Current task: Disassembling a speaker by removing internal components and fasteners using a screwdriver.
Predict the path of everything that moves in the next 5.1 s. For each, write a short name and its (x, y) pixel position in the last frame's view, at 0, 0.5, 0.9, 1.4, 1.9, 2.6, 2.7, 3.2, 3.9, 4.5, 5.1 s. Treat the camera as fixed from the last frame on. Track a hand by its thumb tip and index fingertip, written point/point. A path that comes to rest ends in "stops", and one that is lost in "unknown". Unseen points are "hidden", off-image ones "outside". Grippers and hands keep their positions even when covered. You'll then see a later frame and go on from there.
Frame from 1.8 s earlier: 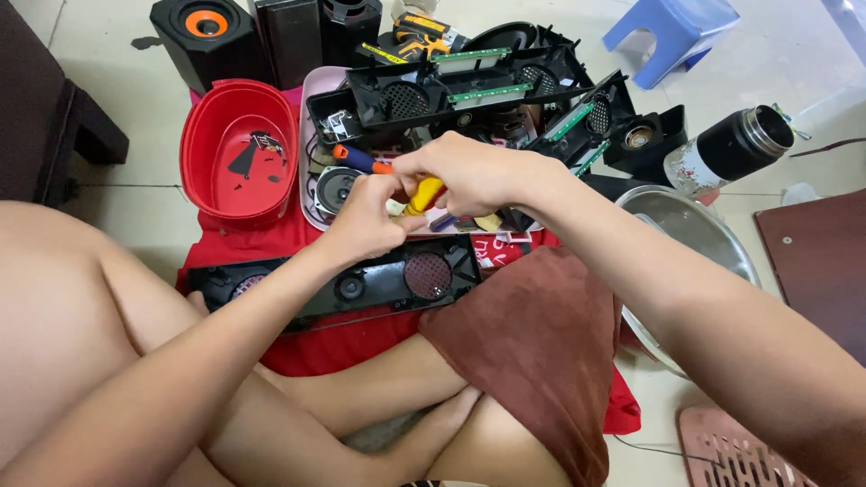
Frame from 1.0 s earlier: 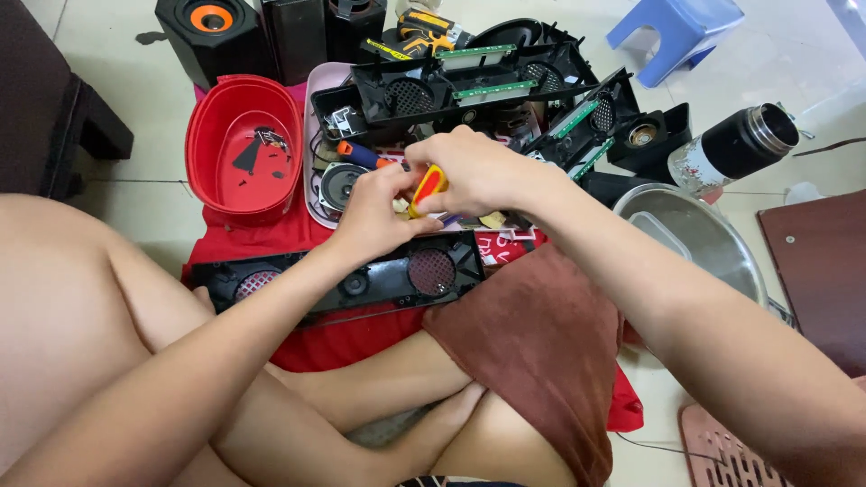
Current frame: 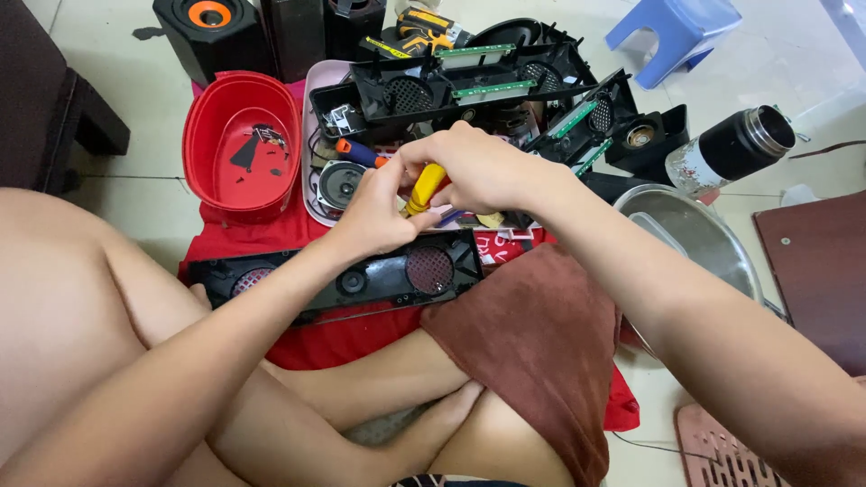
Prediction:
yellow and red screwdriver: (421, 195) (427, 188) (425, 193) (429, 191) (426, 194) (440, 216) (446, 226) (500, 249) (502, 255) (435, 217) (350, 248)
left hand: (443, 218)/(429, 179) (448, 233)/(428, 175) (445, 204)/(432, 196) (438, 212)/(427, 190) (439, 213)/(428, 194) (449, 247)/(435, 214) (442, 248)/(435, 212) (392, 272)/(398, 246) (306, 191)/(284, 166) (410, 286)/(367, 233) (402, 283)/(381, 248)
right hand: (428, 212)/(418, 190) (411, 206)/(436, 185) (425, 214)/(428, 183) (439, 191)/(438, 176) (432, 182)/(440, 170) (420, 215)/(441, 181) (458, 207)/(471, 191) (532, 226)/(539, 225) (536, 236)/(537, 239) (470, 193)/(475, 184) (347, 246)/(358, 227)

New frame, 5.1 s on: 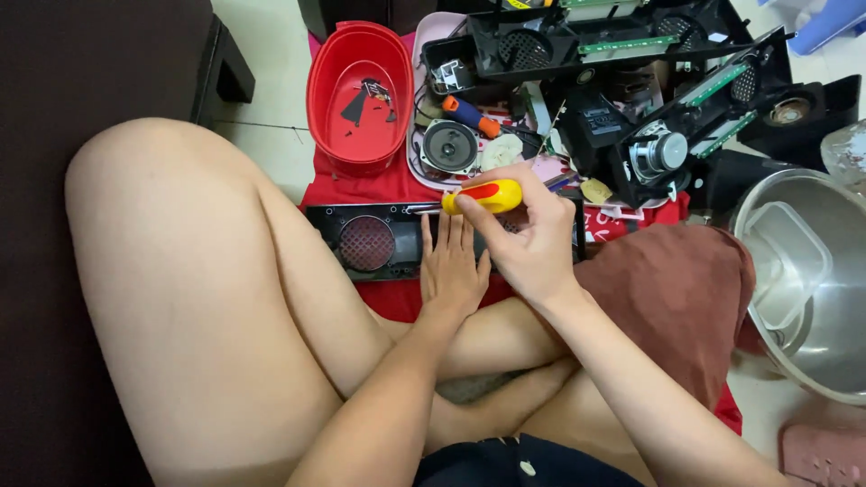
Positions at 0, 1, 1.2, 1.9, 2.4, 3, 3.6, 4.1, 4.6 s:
yellow and red screwdriver: (463, 202) hidden hidden (433, 159) (439, 148) (445, 136) (446, 138) (433, 139) (440, 153)
left hand: (486, 251)/(468, 214) (480, 253)/(466, 231) (477, 249)/(465, 205) (411, 205)/(379, 138) (435, 149)/(424, 139) (438, 186)/(426, 149) (443, 178)/(428, 153) (440, 172)/(429, 140) (453, 187)/(426, 154)
right hand: (460, 199)/(473, 181) (411, 183)/(408, 164) (417, 176)/(403, 169) (437, 178)/(414, 142) (419, 117)/(400, 51) (428, 154)/(430, 131) (427, 139)/(466, 128) (417, 170)/(433, 140) (450, 164)/(430, 142)

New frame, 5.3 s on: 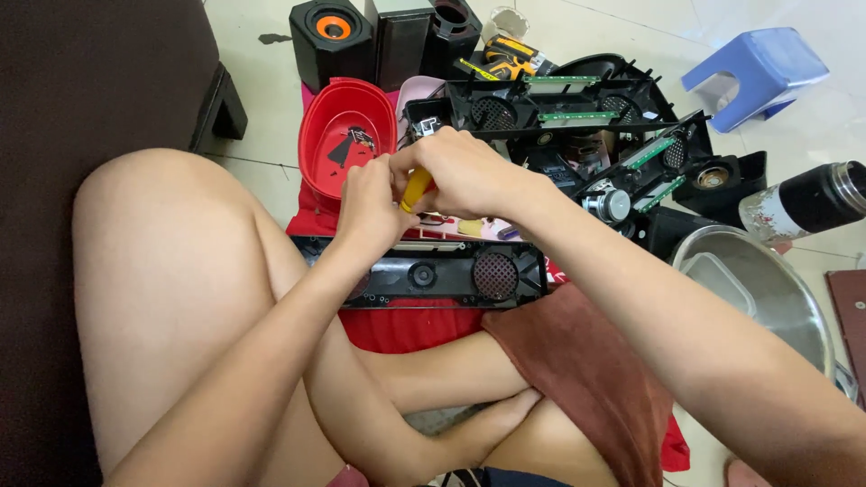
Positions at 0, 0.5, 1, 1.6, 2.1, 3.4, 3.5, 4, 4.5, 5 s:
yellow and red screwdriver: (411, 195) (414, 202) (421, 197) (431, 197) (418, 205) (425, 189) (425, 187) (416, 198) (419, 199) (422, 192)
left hand: (421, 226)/(400, 193) (429, 230)/(411, 199) (429, 228)/(411, 193) (439, 243)/(423, 203) (426, 223)/(423, 198) (427, 230)/(415, 203) (425, 231)/(414, 203) (414, 215)/(405, 190) (426, 231)/(412, 200) (430, 231)/(414, 195)
right hand: (417, 208)/(408, 195) (404, 190)/(423, 178) (420, 216)/(418, 191) (405, 204)/(432, 198) (435, 205)/(426, 207) (408, 192)/(445, 181) (407, 200)/(436, 175) (416, 211)/(411, 191) (426, 204)/(413, 194) (422, 194)/(423, 179)

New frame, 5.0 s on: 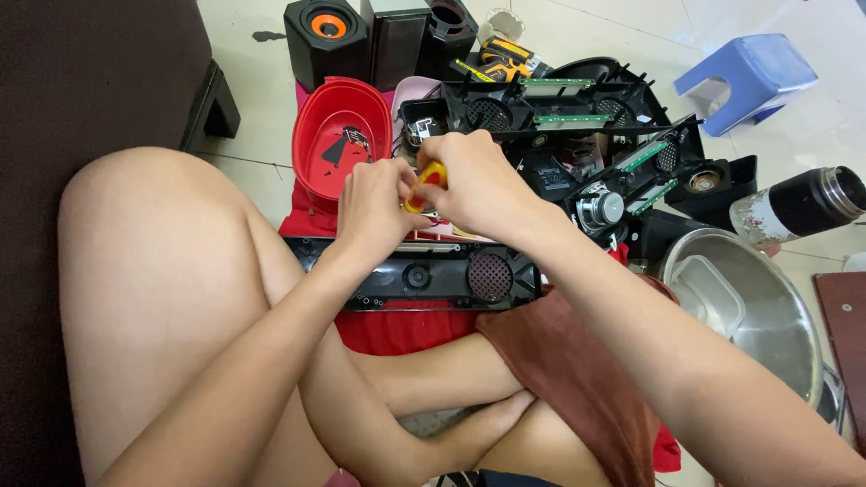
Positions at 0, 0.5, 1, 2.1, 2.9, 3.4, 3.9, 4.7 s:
yellow and red screwdriver: (421, 191) (422, 190) (425, 182) (477, 269) (520, 305) stops
left hand: (428, 231)/(412, 195) (425, 226)/(412, 197) (420, 224)/(414, 197) (389, 282)/(405, 286) (375, 238)/(362, 239) (386, 235)/(367, 234) (380, 254)/(380, 246) (401, 231)/(396, 236)
right hand: (421, 193)/(422, 178) (414, 186)/(436, 170) (400, 189)/(438, 195) (467, 260)/(468, 247) (518, 299)/(512, 287) stops

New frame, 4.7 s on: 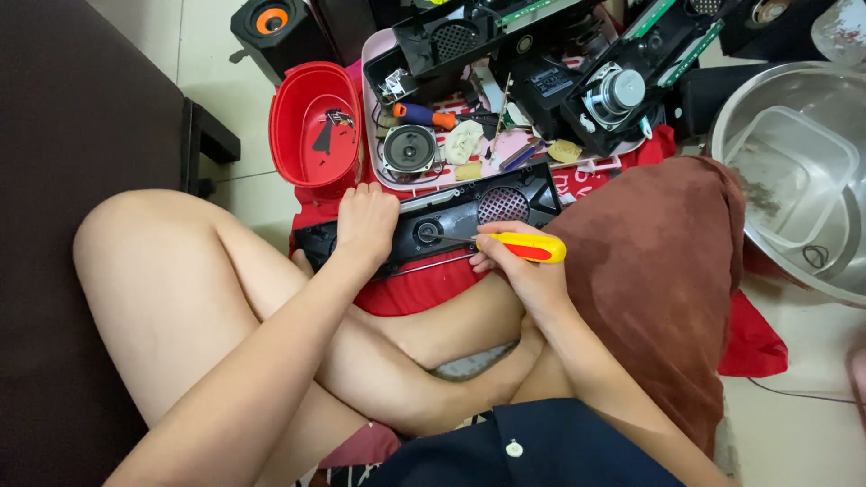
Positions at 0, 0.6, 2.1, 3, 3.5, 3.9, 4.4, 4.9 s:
left hand: (382, 203)/(381, 209) (374, 211)/(377, 213) (381, 220)/(384, 207) (376, 223)/(384, 211) (388, 217)/(383, 224) (386, 221)/(374, 226) (385, 216)/(382, 211) (372, 229)/(376, 220)

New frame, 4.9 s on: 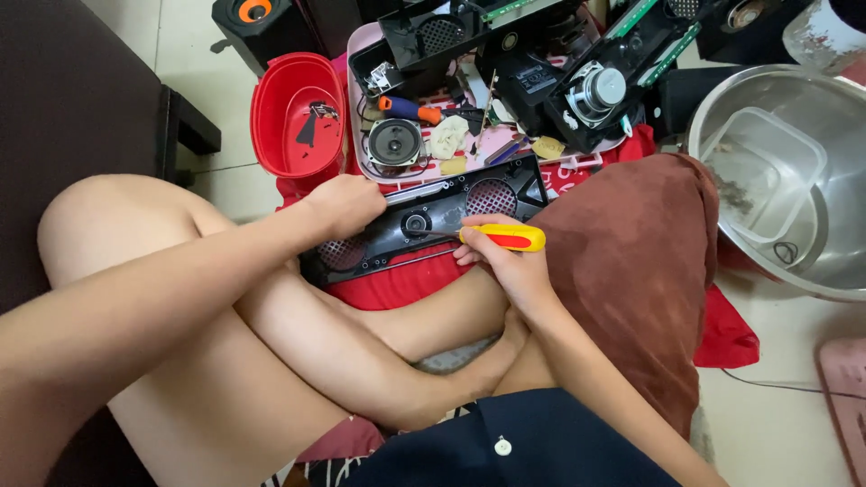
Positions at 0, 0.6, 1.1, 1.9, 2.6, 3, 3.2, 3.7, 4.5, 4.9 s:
yellow and red screwdriver: (476, 235) (471, 237) (469, 240) (466, 239) (430, 257) (412, 249) (414, 245) (418, 312) (387, 293) (372, 280)
left hand: (356, 220)/(360, 211) (363, 210)/(367, 209) (373, 202)/(367, 200) (375, 205)/(362, 203) (381, 195)/(364, 200) (366, 188)/(366, 203) (314, 177)/(306, 168) (351, 181)/(344, 155) (344, 222)/(336, 194) (349, 220)/(344, 194)
right hand: (465, 233)/(464, 219) (463, 235)/(463, 220) (464, 238)/(462, 223) (459, 239)/(458, 224) (421, 259)/(416, 246) (399, 249)/(400, 234) (404, 249)/(405, 232) (421, 324)/(407, 302) (405, 257)/(393, 254) (373, 211)/(378, 202)

